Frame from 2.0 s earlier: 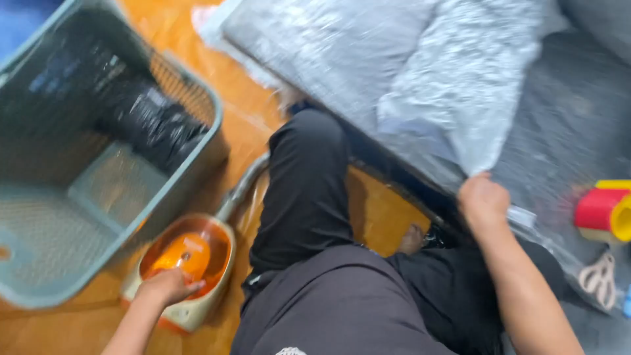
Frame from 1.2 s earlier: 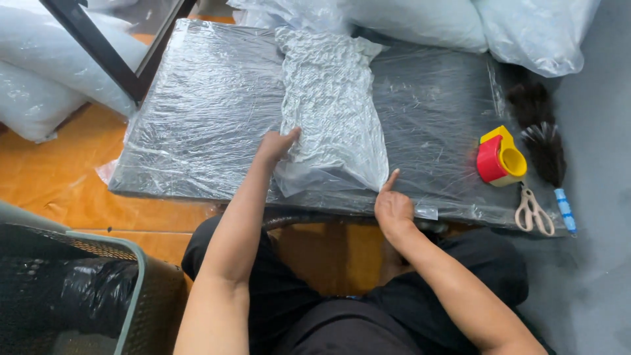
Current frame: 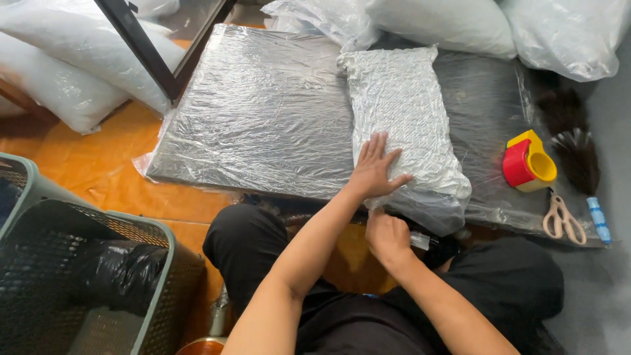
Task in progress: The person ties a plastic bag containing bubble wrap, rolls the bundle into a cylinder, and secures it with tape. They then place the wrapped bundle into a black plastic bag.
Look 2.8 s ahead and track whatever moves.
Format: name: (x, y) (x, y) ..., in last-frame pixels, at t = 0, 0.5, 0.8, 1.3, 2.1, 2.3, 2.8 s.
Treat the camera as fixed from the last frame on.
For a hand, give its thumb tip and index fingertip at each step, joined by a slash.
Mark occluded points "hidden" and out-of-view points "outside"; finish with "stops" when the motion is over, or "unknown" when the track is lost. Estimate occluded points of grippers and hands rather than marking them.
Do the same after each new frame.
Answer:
clear plastic bag with crinkled white padding: (402, 128) (403, 133) (385, 93) (353, 122) stops
left hand: (413, 179)/(399, 151) (379, 132)/(352, 137) (385, 81)/(358, 72) (411, 160)/(391, 133) (389, 163)/(371, 134) (385, 208)/(381, 208) (361, 195)/(356, 190)
right hand: (371, 218)/(378, 230) (380, 220)/(384, 213) (369, 176)/(382, 192) (404, 201)/(400, 217) (381, 215)/(384, 220) (381, 216)/(385, 221) (385, 217)/(393, 202)

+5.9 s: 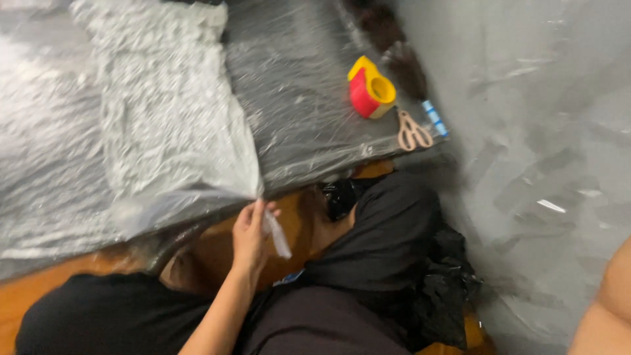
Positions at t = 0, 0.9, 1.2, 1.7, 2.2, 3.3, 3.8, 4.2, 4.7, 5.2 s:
clear plastic bag with crinkled white padding: (173, 106) (165, 125) (168, 127) (169, 130) (172, 129) (168, 130) (172, 133) (175, 138) (172, 136) (165, 133)
thin clear plastic tie strip: hidden (265, 215) (262, 208) (262, 211) (269, 203) (275, 211) (269, 210) (245, 213) (230, 226) (224, 223)
left hand: (260, 200)/(267, 201) (257, 204)/(263, 203) (256, 206)/(263, 203) (253, 202)/(263, 208) (254, 202)/(260, 209) (253, 202)/(260, 210) (253, 207)/(261, 210) (249, 212)/(255, 221) (250, 218)/(253, 222) (247, 220)/(248, 223)
right hand: (535, 147)/(536, 126) (265, 208)/(258, 203) (258, 209)/(253, 190) (260, 211)/(261, 195) (282, 188)/(281, 184) (287, 212)/(286, 214) (277, 206)/(276, 207) (243, 216)/(243, 213) (210, 220)/(216, 230) (233, 207)/(250, 207)

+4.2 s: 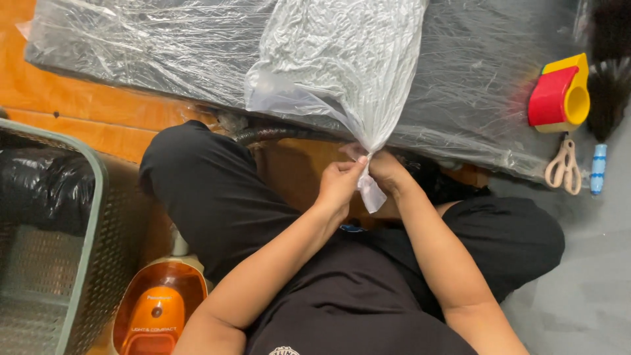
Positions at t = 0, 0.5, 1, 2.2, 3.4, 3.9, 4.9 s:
thin clear plastic tie strip: (353, 151) (333, 155) (346, 152) (369, 172) (348, 164) (347, 166) (383, 170)
left hand: (365, 154)/(358, 164) (360, 160)/(358, 164) (363, 161)/(361, 164) (366, 169)/(368, 163) (367, 170)/(361, 168) (366, 169)/(364, 165) (369, 173)/(367, 164)
right hand: (348, 152)/(346, 148) (319, 138)/(315, 149) (377, 146)/(383, 153) (374, 173)/(372, 172) (388, 158)/(386, 151) (365, 157)/(353, 143) (399, 174)/(403, 174)

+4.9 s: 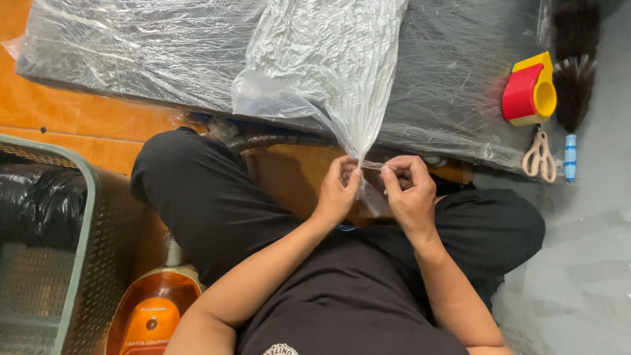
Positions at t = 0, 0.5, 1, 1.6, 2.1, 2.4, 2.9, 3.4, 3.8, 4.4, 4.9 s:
left hand: (358, 170)/(356, 162) (374, 172)/(366, 165) (376, 162)/(371, 165) (374, 160)/(367, 166) (374, 159)/(370, 162) (375, 158)/(372, 161) (372, 160)/(366, 157) stops
right hand: (386, 167)/(389, 167) (391, 172)/(394, 169) (389, 172)/(394, 166) (398, 164)/(391, 170) (399, 162)/(393, 167) (400, 163)/(394, 167) (398, 166)/(393, 171) (398, 165)/(394, 169) (393, 167)/(391, 165) (392, 166)/(399, 162) (382, 172)/(384, 165)

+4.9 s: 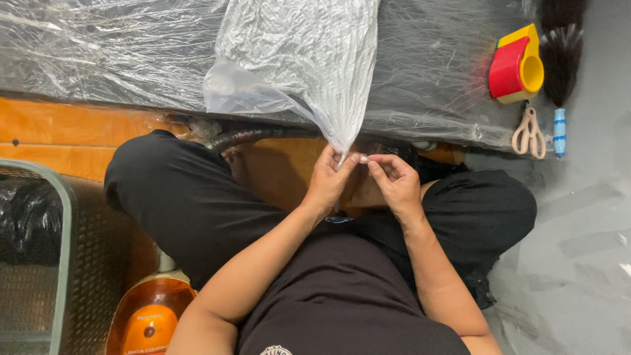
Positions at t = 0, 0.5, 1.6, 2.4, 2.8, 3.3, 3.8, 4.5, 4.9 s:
clear plastic bag with crinkled white padding: (299, 39) (299, 41) (299, 40) (296, 36) (296, 35) (299, 31) (295, 28) (309, 18) (310, 5)
thin clear plastic tie strip: (362, 159) (361, 165) (361, 162) (332, 156) (325, 156) (319, 159) hidden hidden hidden
left hand: (357, 154)/(350, 149) (356, 157)/(352, 155) (349, 156)/(351, 157) (342, 160)/(346, 163) (340, 160)/(340, 162) (338, 167)/(338, 162) (343, 165)/(346, 160) (336, 155)/(339, 148) (333, 147)/(336, 146)
right hand: (369, 162)/(370, 155) (369, 167)/(368, 167) (370, 163)/(374, 165) (327, 150)/(323, 152) (340, 149)/(342, 154) (328, 166)/(321, 156) (334, 153)/(326, 147) (350, 159)/(347, 152) (341, 148)/(341, 139)

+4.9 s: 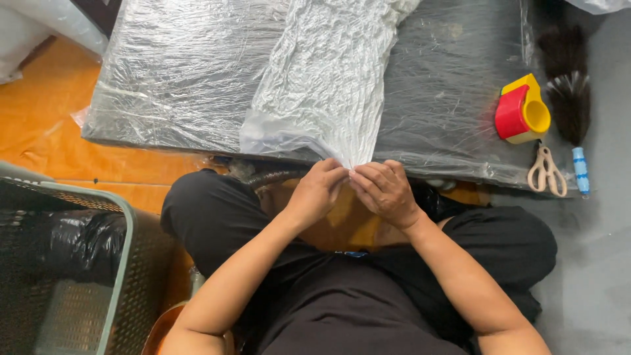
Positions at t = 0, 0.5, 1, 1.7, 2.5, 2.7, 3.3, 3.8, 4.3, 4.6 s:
clear plastic bag with crinkled white padding: (325, 71) (328, 68) (328, 65) (342, 55) (346, 40) (346, 33) (356, 66) (353, 70) (354, 59) (357, 56)
left hand: (346, 179)/(349, 179) (347, 170)/(350, 166) (349, 165)/(349, 155) (293, 153)/(313, 120) (309, 117)/(343, 99) (316, 97)/(342, 81) (331, 154)/(378, 133) (324, 154)/(360, 135) (342, 135)/(366, 119) (349, 137)/(361, 115)
right hand: (352, 180)/(351, 172) (356, 176)/(351, 166) (357, 172)/(353, 161) (392, 134)/(390, 126) (426, 93)/(420, 90) (415, 98)/(412, 96) (415, 140)/(412, 144) (402, 150)/(400, 151) (371, 163)/(387, 123) (368, 144)/(384, 113)

